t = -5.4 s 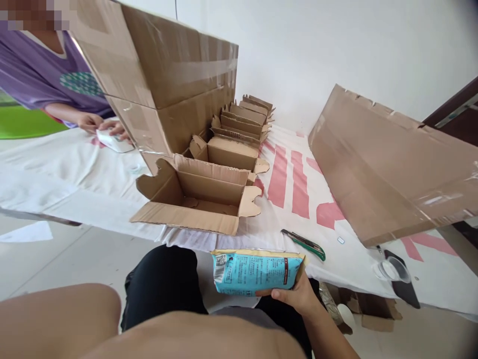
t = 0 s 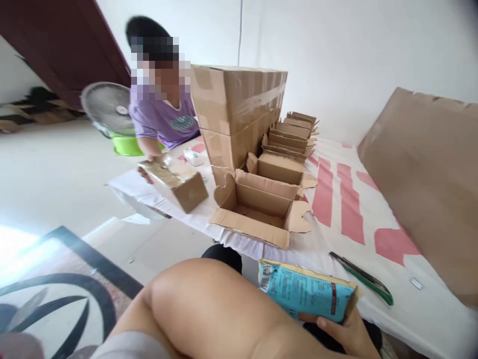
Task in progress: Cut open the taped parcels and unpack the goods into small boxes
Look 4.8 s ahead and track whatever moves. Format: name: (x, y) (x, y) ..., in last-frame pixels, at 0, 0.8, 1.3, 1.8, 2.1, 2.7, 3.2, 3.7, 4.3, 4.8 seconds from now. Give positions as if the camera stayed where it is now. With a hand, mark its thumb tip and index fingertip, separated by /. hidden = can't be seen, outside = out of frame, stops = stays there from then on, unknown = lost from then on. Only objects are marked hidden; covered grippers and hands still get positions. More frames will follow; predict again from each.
blue and yellow snack packet: (306, 292) (280, 280) (263, 245) (251, 239) (249, 243) (250, 243) (258, 243) (257, 239) (260, 232) (266, 216)
small open cardboard box: (258, 209) (258, 209) (258, 209) (258, 209) (256, 206) (257, 207) (266, 206) (265, 204) (267, 198) (270, 185)
small open cardboard box: (281, 170) (281, 170) (281, 170) (281, 170) (281, 170) (281, 170) (281, 170) (281, 170) (286, 162) (289, 155)
small open cardboard box: (288, 147) (288, 147) (288, 147) (288, 147) (288, 147) (288, 147) (288, 147) (288, 147) (288, 147) (293, 133)

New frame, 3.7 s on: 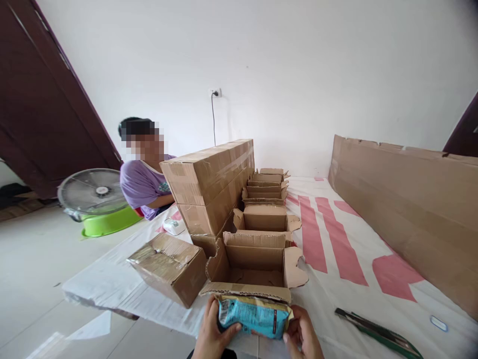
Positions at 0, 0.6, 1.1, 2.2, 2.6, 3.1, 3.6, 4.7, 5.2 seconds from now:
blue and yellow snack packet: (253, 316) (255, 303) (259, 277) (254, 252) stops
small open cardboard box: (254, 265) (256, 256) (257, 238) (254, 222) stops
small taped cardboard parcel: (168, 267) (168, 267) (168, 267) (168, 267) (168, 267) (175, 273) (260, 308) (309, 317) (306, 320)
green and black utility knife: (379, 333) (379, 333) (379, 333) (379, 333) (379, 333) (379, 333) (379, 333) (364, 274) (307, 298)
small open cardboard box: (265, 218) (265, 214) (268, 205) (268, 197) stops
small open cardboard box: (264, 192) (264, 192) (267, 184) (268, 182) stops
left hand: (235, 318)/(223, 299) (235, 304)/(226, 283) (243, 279)/(234, 262) (254, 265)/(261, 251) (244, 271)/(248, 252) (152, 254)/(145, 256) (225, 303)/(214, 282) (270, 353)/(261, 309) (270, 353)/(261, 309)
right hand: (287, 329)/(289, 308) (279, 319)/(284, 294) (284, 323)/(286, 295) (283, 329)/(278, 315) (282, 326)/(278, 320) (282, 330)/(277, 323) (301, 348)/(300, 299) (372, 285)/(364, 265) (318, 293)/(300, 294)

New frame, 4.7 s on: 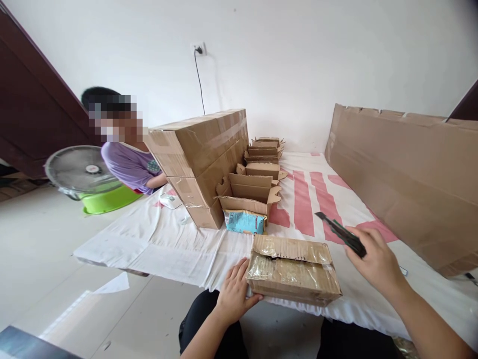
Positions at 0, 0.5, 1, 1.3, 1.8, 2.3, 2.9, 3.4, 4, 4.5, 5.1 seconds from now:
green and black utility knife: (342, 234) (287, 251) (346, 260) (369, 263) (356, 280) (352, 275) stops
left hand: (261, 296)/(253, 265) (260, 295)/(253, 265) (260, 294)/(254, 268) (260, 294)/(254, 268) (260, 293)/(254, 268) (261, 298)/(253, 266) (264, 302)/(255, 265) (238, 268)/(238, 243) (270, 256)/(274, 240) (266, 250)/(273, 240) (265, 250)/(272, 241)
right hand: (349, 244)/(345, 228) (300, 249)/(284, 251) (372, 259)/(344, 262) (394, 266)/(373, 260) (364, 286)/(354, 272) (342, 269)/(339, 253) (317, 263)/(314, 250) (317, 260)/(314, 250) (325, 270)/(318, 256) (329, 262)/(323, 257) (332, 254)/(329, 259)

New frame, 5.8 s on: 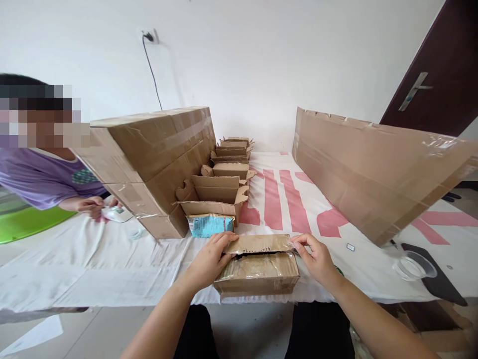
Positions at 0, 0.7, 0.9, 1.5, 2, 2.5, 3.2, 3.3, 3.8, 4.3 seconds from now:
right hand: (297, 241)/(293, 245) (335, 271)/(332, 273) (339, 281)/(336, 285) (333, 288)/(330, 294) (332, 294)/(330, 300) (330, 294)/(328, 300) (329, 297)/(324, 301) (328, 298)/(324, 299) (326, 303)/(323, 297) (333, 304)/(326, 299)

